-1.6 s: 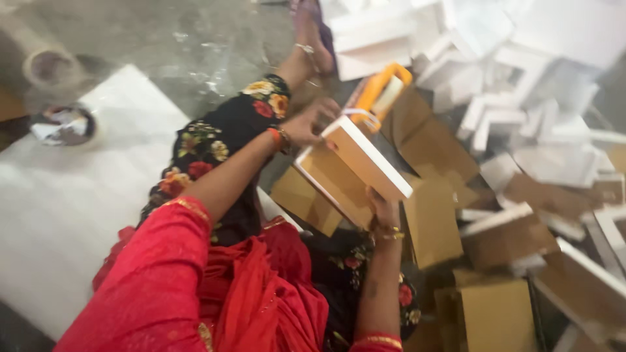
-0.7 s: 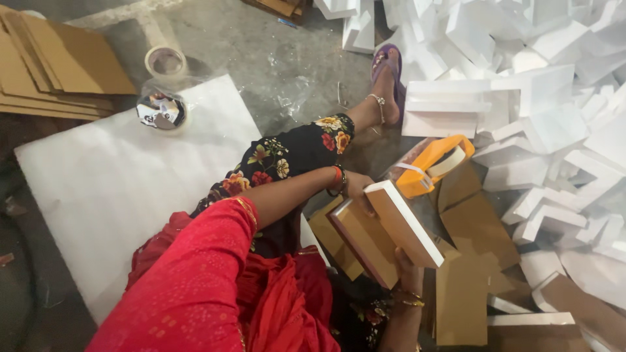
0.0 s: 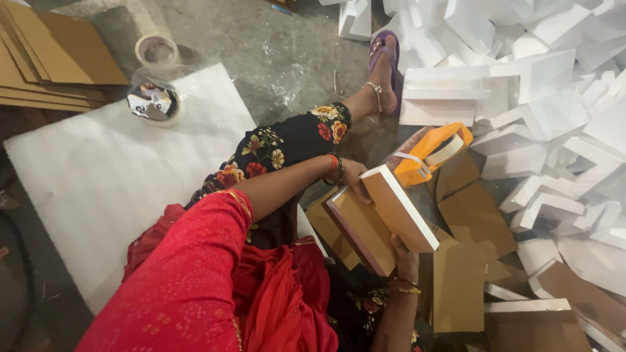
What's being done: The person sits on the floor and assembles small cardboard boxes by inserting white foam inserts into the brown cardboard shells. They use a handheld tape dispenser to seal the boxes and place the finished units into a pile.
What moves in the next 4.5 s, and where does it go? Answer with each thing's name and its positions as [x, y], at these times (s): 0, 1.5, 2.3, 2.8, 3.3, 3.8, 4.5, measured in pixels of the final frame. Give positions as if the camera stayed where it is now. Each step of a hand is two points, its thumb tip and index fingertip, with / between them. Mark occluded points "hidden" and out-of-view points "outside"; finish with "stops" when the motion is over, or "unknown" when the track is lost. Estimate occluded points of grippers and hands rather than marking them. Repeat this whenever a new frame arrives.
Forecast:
white foam corner with cardboard lining: [382, 219] [365, 216] [353, 209] [355, 205] [363, 202] stops
left hand: [365, 203]/[371, 198] [354, 202]/[362, 181] [334, 189]/[345, 168] [374, 202]/[382, 200] [377, 200]/[384, 201] stops
right hand: [395, 234]/[398, 221] [403, 233]/[401, 229] [369, 237]/[391, 226] [372, 222]/[389, 213] [438, 175]/[431, 180] [385, 223]/[388, 228] [417, 196]/[417, 201]

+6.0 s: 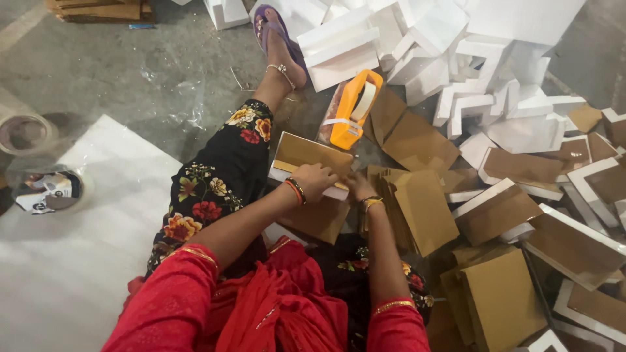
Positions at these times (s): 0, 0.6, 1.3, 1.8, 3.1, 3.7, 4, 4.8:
white foam corner with cardboard lining: [310, 168] [320, 171] [318, 171] [317, 176] [335, 193] [336, 197] [339, 199] [359, 220]
left hand: [321, 192]/[331, 181] [337, 172]/[347, 161] [336, 177]/[339, 161] [331, 193]/[342, 181] [315, 174]/[320, 166] [327, 182]/[320, 169] [316, 182]/[320, 171] [337, 201]/[343, 197]
right hand: [348, 172]/[348, 170] [366, 152]/[366, 163] [354, 155]/[357, 158] [347, 188]/[352, 185] [334, 172]/[329, 173] [321, 188]/[322, 189] [337, 176]/[333, 178] [352, 206]/[370, 195]

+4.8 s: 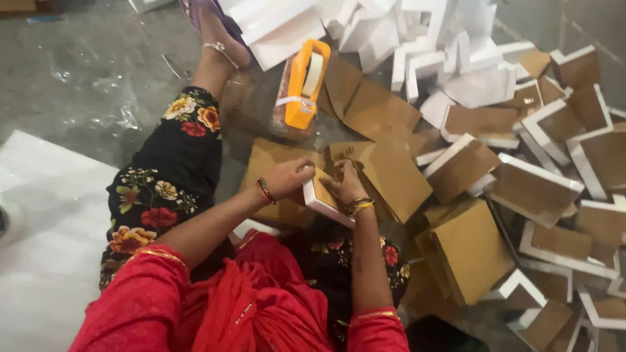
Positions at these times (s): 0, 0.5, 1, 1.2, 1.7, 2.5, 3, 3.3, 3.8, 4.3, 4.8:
white foam corner with cardboard lining: [331, 194] [309, 159] [270, 145] [269, 154] [267, 154] [276, 161] [287, 166] [521, 151] hidden hidden hidden
white L-shaped foam insert: [286, 36] [286, 36] [286, 36] [286, 36] [286, 36] [286, 36] [286, 36] [286, 36] [288, 24] [296, 96] [304, 171]
small folded brown cardboard sheet: [395, 180] [395, 180] [395, 180] [395, 180] [395, 180] [395, 180] [395, 180] [395, 180] [395, 180] [403, 163] [398, 167]
left hand: [305, 178]/[310, 174] [299, 155]/[285, 117] [291, 147]/[295, 129] [284, 148]/[299, 139] [283, 144]/[286, 138] [291, 158]/[308, 153] [293, 156]/[298, 136] [270, 103]/[264, 92] [264, 61]/[262, 43] unknown
right hand: [322, 181]/[339, 167] [317, 170]/[324, 145] [341, 121]/[336, 119] [314, 97]/[310, 100] [300, 159]/[307, 171] [314, 154]/[312, 153] [323, 163]/[326, 145] [470, 163]/[463, 145] [427, 151]/[424, 151] [362, 175]/[397, 152] [369, 166]/[385, 152]

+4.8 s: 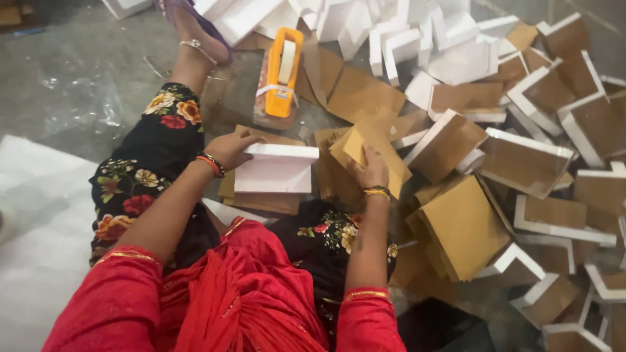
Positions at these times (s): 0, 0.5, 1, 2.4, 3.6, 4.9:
white L-shaped foam insert: [277, 167] [274, 169] [283, 166] [258, 172] [271, 145] [278, 146]
small folded brown cardboard sheet: [375, 156] [365, 149] [270, 186] [240, 189] [267, 170] [272, 168]
large folded brown cardboard sheet: [264, 181] [264, 181] [264, 181] [266, 147] [275, 124] [279, 132]
left hand: [251, 159]/[263, 139] [265, 159]/[266, 141] [260, 155]/[255, 156] [246, 120]/[242, 119] [242, 157]/[246, 137] [251, 159]/[252, 147]
right hand: [349, 157]/[366, 142] [359, 156]/[355, 141] [261, 205]/[258, 179] [274, 161]/[268, 152] [300, 167]/[299, 159] [294, 167]/[298, 158]

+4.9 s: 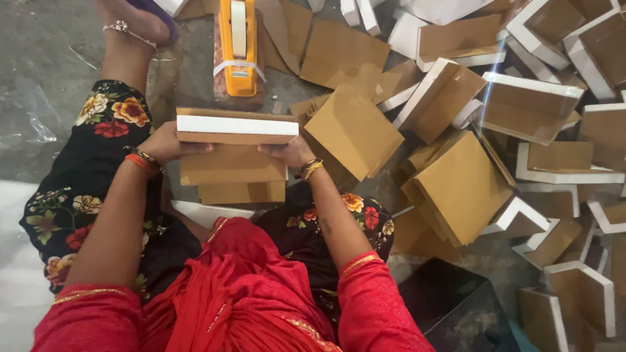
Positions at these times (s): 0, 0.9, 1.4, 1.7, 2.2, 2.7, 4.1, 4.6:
white L-shaped foam insert: [238, 131] [241, 136] [233, 129] [221, 128] [219, 131] [216, 124] [235, 136] [222, 140]
small folded brown cardboard sheet: [235, 159] [236, 160] [228, 151] [225, 151] [221, 155] [220, 151] [251, 177] [223, 160]
large folded brown cardboard sheet: [237, 113] [238, 115] hidden hidden hidden hidden [236, 129] [199, 122]
left hand: [211, 151]/[210, 136] [212, 152]/[205, 120] [212, 135]/[191, 90] [235, 127]/[239, 121] [235, 127]/[238, 124] [235, 127]/[238, 116] [249, 142]/[232, 110] [249, 148]/[249, 133]
right hand: [262, 150]/[264, 138] [260, 149]/[263, 139] [262, 138]/[267, 117] [256, 131]/[262, 113] [259, 77]/[263, 87] [263, 133]/[274, 133] [274, 125]/[267, 124] [284, 79]/[286, 80]

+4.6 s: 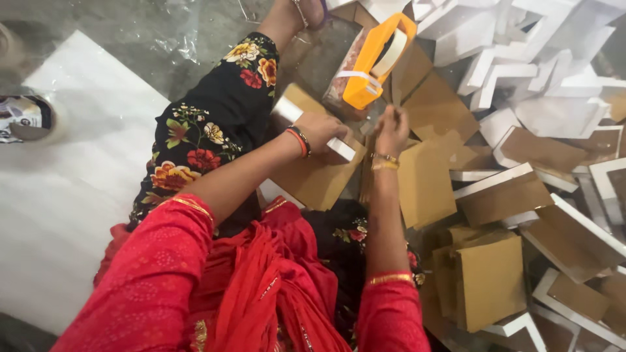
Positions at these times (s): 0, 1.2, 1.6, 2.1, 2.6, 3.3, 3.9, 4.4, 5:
white L-shaped foam insert: [313, 132] [333, 121] [323, 136] [322, 141] [340, 151] [361, 147] [357, 141] [351, 138] [360, 175]
small folded brown cardboard sheet: [303, 149] [325, 140] [314, 153] [321, 159] [328, 165] [343, 161] [343, 154] [342, 156] hidden
large folded brown cardboard sheet: [308, 108] hidden [325, 113] [327, 145] hidden hidden hidden hidden [363, 165]
left hand: [331, 151]/[339, 138] [337, 133]/[353, 124] [334, 142]/[343, 135] [327, 138]/[333, 118] [320, 131]/[330, 118] [341, 141]/[347, 119] [327, 125]/[335, 113] [331, 119]/[340, 110] [343, 158]/[354, 158]
right hand: [385, 109]/[385, 111] [372, 105]/[371, 112] [354, 146]/[357, 142] [350, 144]/[361, 143] [385, 77]/[382, 80] [341, 145]/[342, 148] [367, 111]/[375, 114] [364, 119]/[367, 116] [371, 146]/[382, 141]

